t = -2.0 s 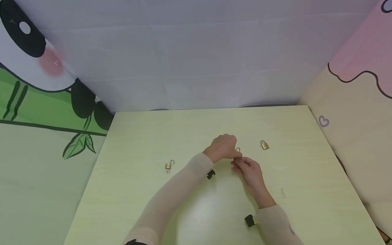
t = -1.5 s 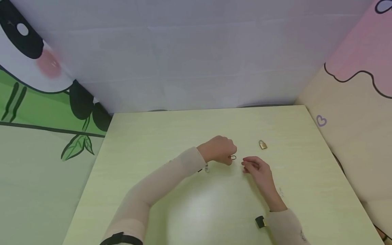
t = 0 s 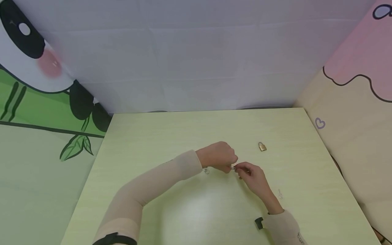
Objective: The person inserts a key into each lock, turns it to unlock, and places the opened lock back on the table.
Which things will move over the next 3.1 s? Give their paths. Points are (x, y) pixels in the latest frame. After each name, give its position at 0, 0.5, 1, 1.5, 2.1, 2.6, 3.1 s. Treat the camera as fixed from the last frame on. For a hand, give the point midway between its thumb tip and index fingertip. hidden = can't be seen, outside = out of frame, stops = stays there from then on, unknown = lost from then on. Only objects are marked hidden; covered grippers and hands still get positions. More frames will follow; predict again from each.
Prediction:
small brass padlock with key: (232, 167) (233, 168) (236, 158) (233, 156) (232, 160) hidden hidden
left hand: (221, 164) (221, 163) (225, 161) (225, 159) (225, 161) (227, 159) (242, 154)
right hand: (231, 169) (231, 169) (236, 169) (240, 172) (248, 175) (253, 177) (260, 183)

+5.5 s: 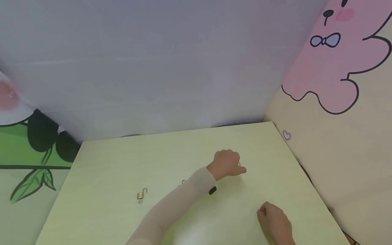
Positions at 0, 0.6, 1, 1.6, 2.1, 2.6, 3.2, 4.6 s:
small brass padlock: (239, 165) (233, 163) (230, 163) (227, 163) (228, 164) (227, 166) (226, 166) (223, 166)
small silver key: (259, 209) (257, 208) (256, 208) (238, 196) (231, 187) (228, 180) (227, 177) (222, 177)
left hand: (231, 169) (225, 167) (222, 166) (221, 166) (220, 168) (220, 169) (218, 170) (216, 170)
right hand: (253, 212) (252, 212) (251, 210) (233, 195) (227, 186) (225, 180) (223, 178) (217, 177)

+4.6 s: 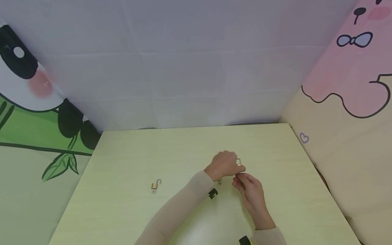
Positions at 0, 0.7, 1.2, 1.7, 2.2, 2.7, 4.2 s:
small brass padlock: (238, 163) (237, 167) (233, 176) (232, 182) (233, 183) (234, 182) (240, 168)
left hand: (230, 167) (227, 170) (222, 176) (221, 181) (222, 180) (221, 176) (232, 173)
right hand: (231, 174) (233, 178) (240, 179) (235, 179) (234, 182) (233, 184) (242, 186)

